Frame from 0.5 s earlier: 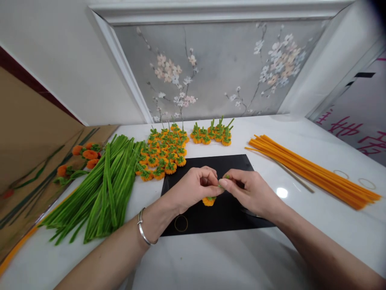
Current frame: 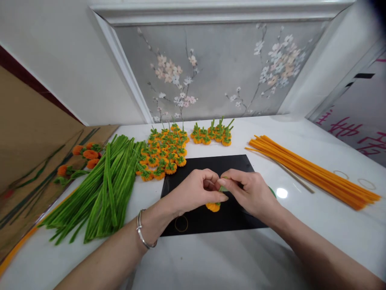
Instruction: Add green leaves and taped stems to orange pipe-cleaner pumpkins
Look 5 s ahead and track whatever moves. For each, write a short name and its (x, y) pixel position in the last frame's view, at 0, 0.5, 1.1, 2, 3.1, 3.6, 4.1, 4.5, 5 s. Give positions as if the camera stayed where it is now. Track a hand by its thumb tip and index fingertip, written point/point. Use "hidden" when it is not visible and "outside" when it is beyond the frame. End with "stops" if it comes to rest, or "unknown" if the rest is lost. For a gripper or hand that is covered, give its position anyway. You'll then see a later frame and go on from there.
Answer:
left hand: (229, 200)/(226, 190) (227, 195)/(224, 197) (229, 198)/(216, 196) (227, 201)/(225, 202) (228, 197)/(230, 195) (228, 198)/(227, 197) (232, 197)/(234, 196) (229, 196)/(224, 197) (229, 205)/(233, 199)
right hand: (221, 181)/(222, 189) (223, 180)/(224, 187) (223, 183)/(225, 192) (224, 182)/(225, 192) (230, 183)/(224, 178) (229, 182)/(224, 178) stops

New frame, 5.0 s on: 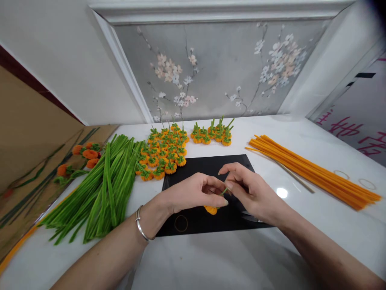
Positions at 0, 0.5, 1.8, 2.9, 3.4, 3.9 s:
left hand: (229, 205)/(233, 199) (225, 197)/(224, 204) (223, 188)/(221, 193) (225, 193)/(218, 195) (229, 195)/(230, 192) (222, 182)/(218, 188)
right hand: (229, 184)/(221, 177) (229, 181)/(224, 174) (227, 179)/(231, 192) (226, 177)/(231, 191) (229, 176)/(228, 185) (224, 172)/(227, 184)

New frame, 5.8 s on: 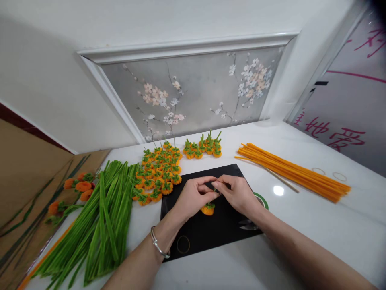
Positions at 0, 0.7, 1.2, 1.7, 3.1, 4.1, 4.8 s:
metal thread snips: (252, 226) (252, 226) (252, 226) (252, 226) (227, 220) (229, 215) (217, 234)
left hand: (221, 196)/(218, 180) (220, 205)/(221, 190) (220, 196)/(218, 182) (218, 191)/(219, 193) (214, 194)/(213, 191) (213, 193)/(211, 194) (212, 189)/(210, 190)
right hand: (216, 183)/(217, 190) (216, 181)/(216, 189) (215, 182)/(215, 189) (214, 182)/(220, 189) (224, 202)/(216, 216) (225, 200)/(218, 211) (221, 188)/(218, 190)

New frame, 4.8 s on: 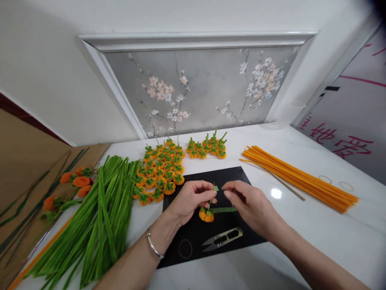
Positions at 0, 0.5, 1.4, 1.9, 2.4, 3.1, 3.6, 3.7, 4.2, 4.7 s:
orange pipe-cleaner pumpkin with green stem: (206, 214) (205, 220) (204, 219) (207, 220) hidden hidden (207, 182) (206, 179) (208, 182) (209, 188)
left hand: (219, 193)/(215, 192) (221, 202)/(222, 202) (217, 202)/(215, 207) (220, 201)/(218, 207) (216, 200)/(219, 206) (217, 199)/(216, 205) (218, 191)/(212, 170) (216, 186)/(212, 172) (219, 187)/(216, 177) (218, 192)/(220, 187)
right hand: (228, 192)/(224, 193) (217, 192)/(228, 206) (223, 194)/(224, 202) (221, 192)/(224, 203) (219, 191)/(225, 203) (217, 189)/(226, 202) (232, 177)/(234, 188) (231, 178)/(234, 189) (226, 186)/(218, 185) (223, 185)/(228, 203)

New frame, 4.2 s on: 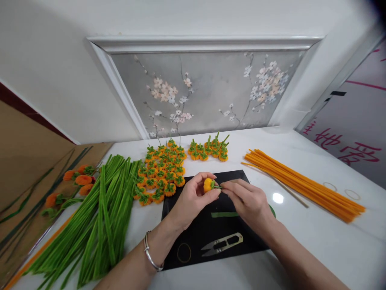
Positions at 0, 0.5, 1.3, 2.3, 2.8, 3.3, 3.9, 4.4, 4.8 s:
orange pipe-cleaner pumpkin with green stem: (209, 185) (211, 191) (208, 192) (208, 194) (205, 191) (205, 192) (207, 194) (208, 189) (207, 176)
left hand: (221, 191)/(218, 180) (219, 195)/(222, 190) (218, 194)/(222, 189) (218, 197)/(223, 195) (217, 195)/(219, 190) (218, 196)/(220, 193) (219, 198)/(221, 195) (222, 204)/(218, 176) (222, 200)/(216, 185)
right hand: (228, 190)/(220, 188) (225, 188)/(230, 207) (230, 188)/(224, 194) (224, 193)/(229, 207) (230, 194)/(224, 198) (228, 190)/(224, 202) (226, 193)/(229, 207) (230, 190)/(226, 195) (229, 171)/(218, 173)

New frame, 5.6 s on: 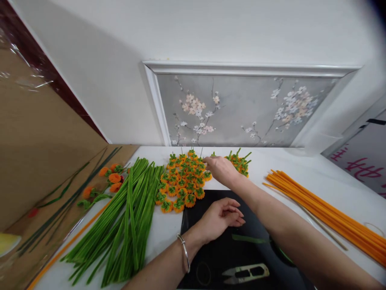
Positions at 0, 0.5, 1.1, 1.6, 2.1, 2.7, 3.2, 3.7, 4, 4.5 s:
orange pipe-cleaner pumpkin with green stem: hidden hidden (213, 163) (214, 157) (241, 200) (242, 203) (244, 207) (252, 224) (254, 226) (262, 245)
orange pipe-cleaner pumpkin with green stem: hidden hidden hidden (220, 162) (253, 205) stops
left hand: (247, 216)/(241, 208) (247, 214)/(241, 209) (247, 215)/(242, 211) (247, 217)/(242, 213) (228, 196)/(229, 190) (239, 205)/(240, 196) (244, 204)/(245, 201) (257, 224)/(254, 216) (257, 226)/(254, 217) (263, 235)/(264, 235)
right hand: (207, 166)/(204, 163) (226, 157)/(221, 155) (213, 159)/(214, 154) (219, 151)/(219, 150) (248, 195)/(246, 198) (274, 214)/(264, 214) (248, 233)/(250, 239) (267, 220)/(263, 221) (271, 218)/(267, 213) (267, 234)/(264, 237)

